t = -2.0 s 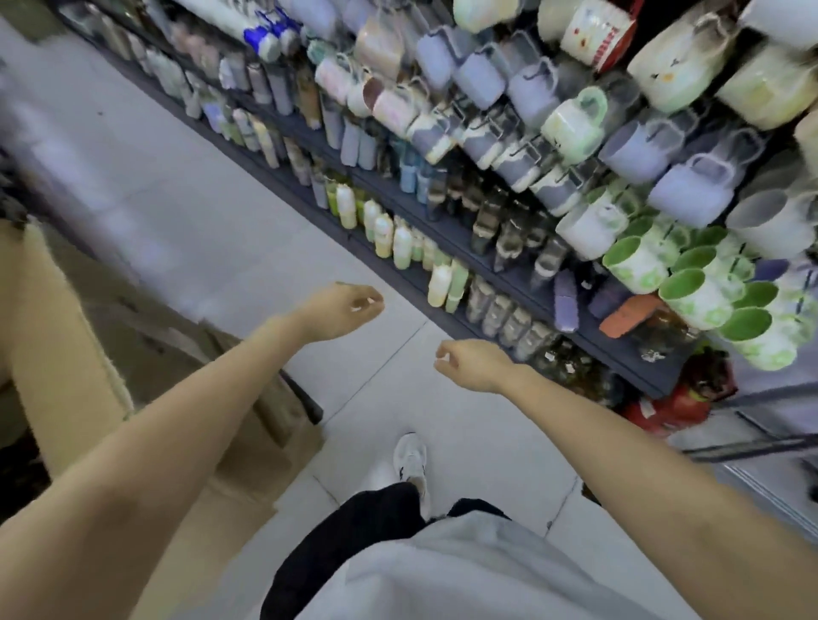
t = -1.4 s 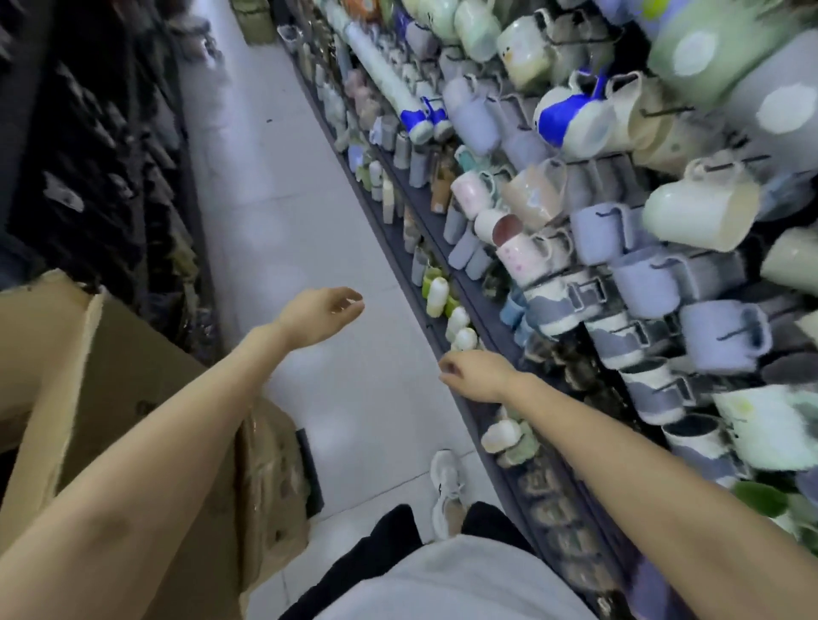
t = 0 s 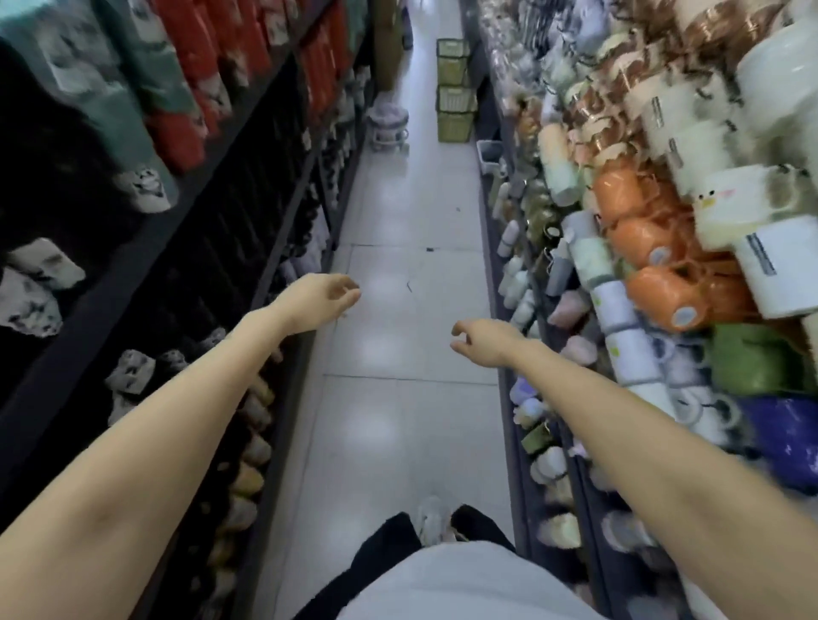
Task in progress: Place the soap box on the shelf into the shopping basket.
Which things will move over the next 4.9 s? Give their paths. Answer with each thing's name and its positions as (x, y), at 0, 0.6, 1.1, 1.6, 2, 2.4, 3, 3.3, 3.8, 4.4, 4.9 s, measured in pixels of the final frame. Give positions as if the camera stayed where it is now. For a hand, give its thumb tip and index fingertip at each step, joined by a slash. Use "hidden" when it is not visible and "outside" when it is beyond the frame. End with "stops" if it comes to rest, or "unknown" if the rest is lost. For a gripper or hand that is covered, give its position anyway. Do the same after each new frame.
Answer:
left hand: (359, 290)/(355, 286) (371, 107)/(369, 114) (378, 50)/(378, 58) (381, 12)/(379, 20) outside/(411, 2) outside outside/(501, 3) (502, 1)/(504, 9) (500, 32)/(504, 36) (507, 64)/(523, 61) (512, 71)/(527, 64)
right hand: (451, 338)/(454, 328) (418, 152)/(423, 155) (408, 94)/(411, 99) (411, 52)/(414, 58) (432, 30)/(435, 37) (470, 24)/(472, 31) (498, 23)/(499, 32) (498, 28)/(498, 36) (493, 51)/(495, 56) (498, 73)/(515, 80) (498, 87)/(514, 84)

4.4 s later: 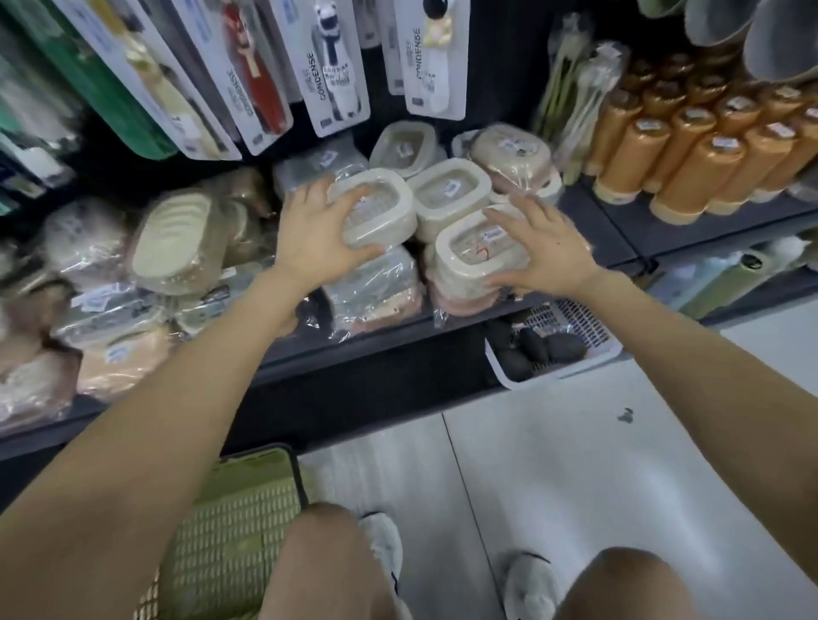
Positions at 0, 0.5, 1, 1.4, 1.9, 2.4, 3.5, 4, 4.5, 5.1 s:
white soap box with clear lid: (372, 208) (372, 216) (341, 250) (205, 409) (117, 563) (173, 540) (149, 536) (192, 533) (208, 518) (209, 516)
white soap box with red-marked lid: (482, 249) (474, 251) (466, 263) (358, 389) (246, 510) (289, 484) (230, 517) (255, 505) (273, 498) (272, 496)
left hand: (384, 249)/(361, 191) (378, 245)/(358, 186) (345, 280)/(330, 230) (215, 451)/(159, 381) (136, 592)/(71, 562) (186, 563)/(125, 543) (149, 569)/(125, 523) (188, 561)/(176, 522) (197, 541)/(200, 507) (186, 530)/(187, 503)
right hand: (479, 274)/(483, 214) (480, 291)/(463, 231) (451, 300)/(461, 238) (350, 447)/(360, 367) (245, 553)/(243, 480) (292, 523)/(290, 459) (219, 552)/(233, 486) (245, 531)/(257, 483) (272, 535)/(275, 498) (248, 509)/(248, 486)

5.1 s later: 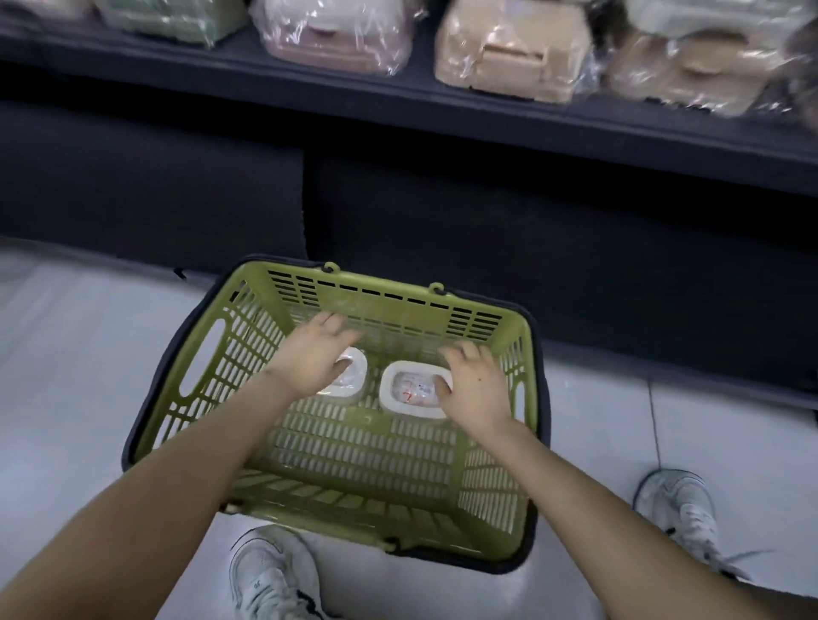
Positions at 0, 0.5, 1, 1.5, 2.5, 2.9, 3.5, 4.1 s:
cream ribbed soap box: outside outside outside outside (476, 18) (293, 298) (335, 361) (333, 361)
blue-grey wrapped soap box: outside outside outside outside (746, 116) (447, 347) (402, 376) (406, 378)
left hand: (348, 358)/(359, 329) (678, 222)/(685, 178) (756, 22)/outside outside (526, 71)/outside (290, 357)/(284, 295) (318, 405)/(327, 353) (330, 383)/(338, 342)
right hand: (437, 374)/(441, 347) outside outside outside (746, 165)/(773, 48) (440, 372)/(460, 311) (406, 404)/(412, 350) (407, 382)/(441, 357)

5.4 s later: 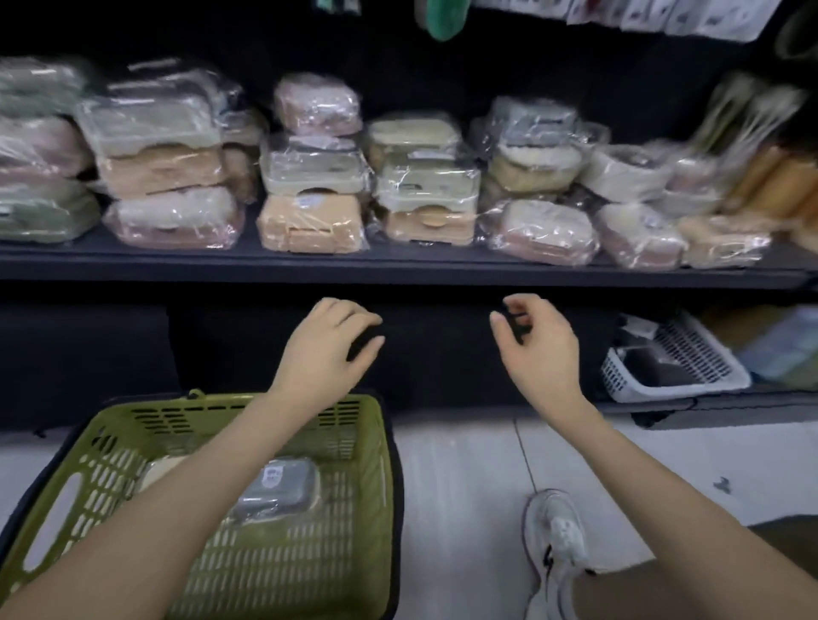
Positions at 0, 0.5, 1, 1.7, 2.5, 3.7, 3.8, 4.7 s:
pale green clear-lidded soap box: (428, 184) (428, 184) (463, 187) (248, 384) (200, 466) hidden hidden hidden
pink cartoon soap box: (542, 231) (542, 231) (539, 229) (381, 405) (272, 465) (287, 464) stops
blue-grey wrapped soap box: (533, 123) (533, 123) (533, 123) (533, 123) (533, 123) (533, 123) (533, 123) (555, 109)
pink and white wrapped soap box: (640, 235) (640, 235) (640, 235) (640, 235) (640, 235) (640, 235) (640, 235) (629, 223)
left hand: (380, 335)/(373, 322) (454, 201)/(441, 137) (474, 206)/(461, 155) (252, 413)/(234, 364) (182, 480)/(189, 435) (542, 242)/(547, 211) (555, 209)/(554, 173) (562, 115)/(536, 84)
right hand: (493, 314)/(503, 304) (527, 241)/(550, 189) (524, 249)/(539, 205) (374, 442)/(387, 386) (261, 514)/(278, 463) (644, 249)/(691, 238) (627, 242)/(679, 217) (617, 242)/(631, 227)

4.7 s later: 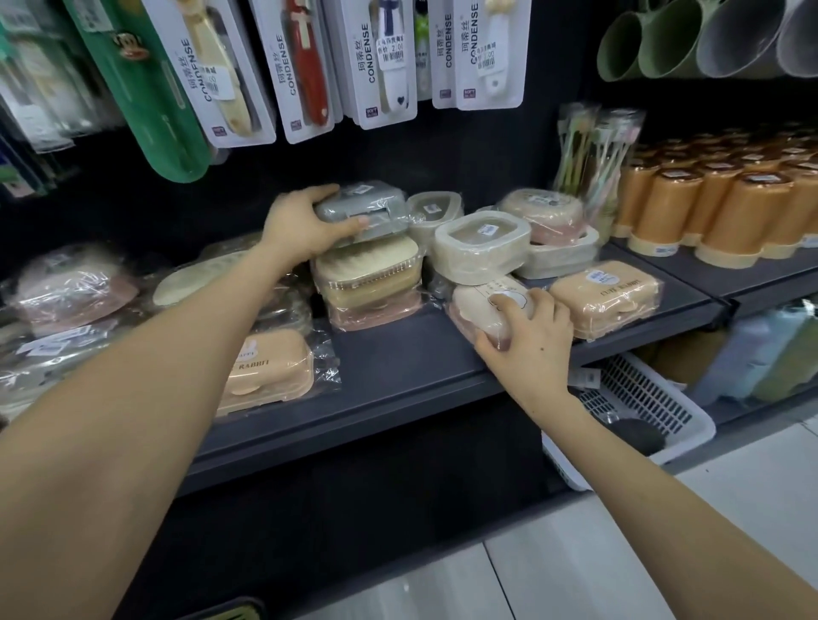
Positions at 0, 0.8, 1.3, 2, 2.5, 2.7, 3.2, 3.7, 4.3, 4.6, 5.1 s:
blue-grey wrapped soap box: (363, 211) (182, 349) outside outside outside outside outside outside stops
pink and white wrapped soap box: (491, 311) (409, 414) outside outside outside outside hidden hidden hidden hidden hidden
peach wrapped soap box: (606, 297) (606, 297) (606, 297) (606, 297) (606, 297) (606, 297) (606, 297) (606, 297) (606, 297) (606, 297) (585, 303)
left hand: (367, 220)/(337, 189) (183, 388)/(162, 305) outside outside outside outside outside outside outside (290, 490)/(293, 445) (385, 305)/(362, 245)
right hand: (484, 336)/(497, 310) (400, 421)/(436, 357) outside outside outside outside outside outside outside/(303, 552) (468, 428)/(506, 371) (553, 330)/(594, 272)

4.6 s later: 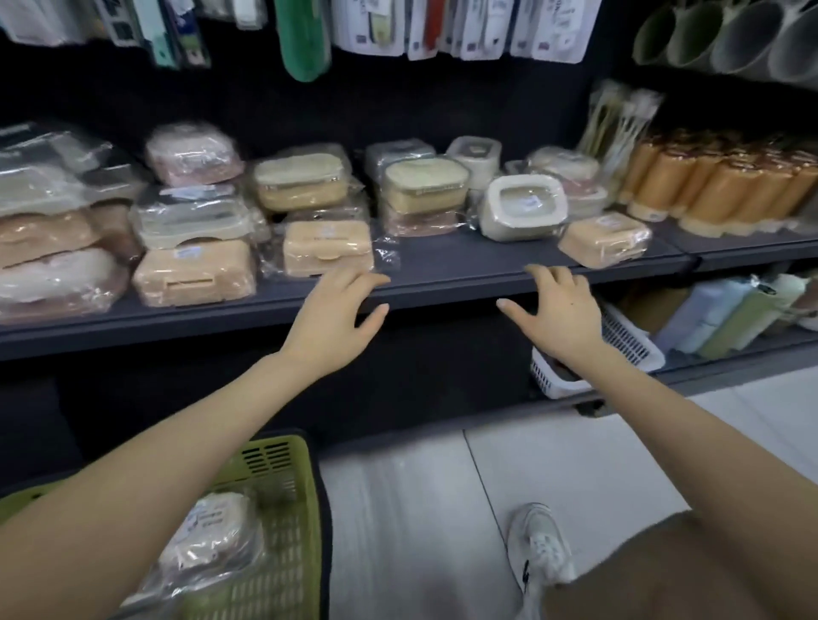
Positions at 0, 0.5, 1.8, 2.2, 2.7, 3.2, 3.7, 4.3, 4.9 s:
cream ribbed soap box: (426, 184) (426, 184) (418, 211) (211, 391) outside outside outside outside outside
peach wrapped soap box: (605, 239) (592, 239) (559, 271) (345, 425) (143, 605) outside outside stops
left hand: (381, 311)/(381, 286) (441, 212)/(429, 162) (421, 241)/(405, 208) (210, 424)/(222, 378) outside outside outside/(12, 595) outside (173, 388)/(182, 370)
right hand: (500, 300)/(531, 267) (564, 255)/(602, 217) (557, 301)/(564, 248) (339, 466)/(360, 390) outside/(173, 552) outside/(84, 599) outside/(67, 564) outside/(67, 572) (376, 389)/(384, 384)

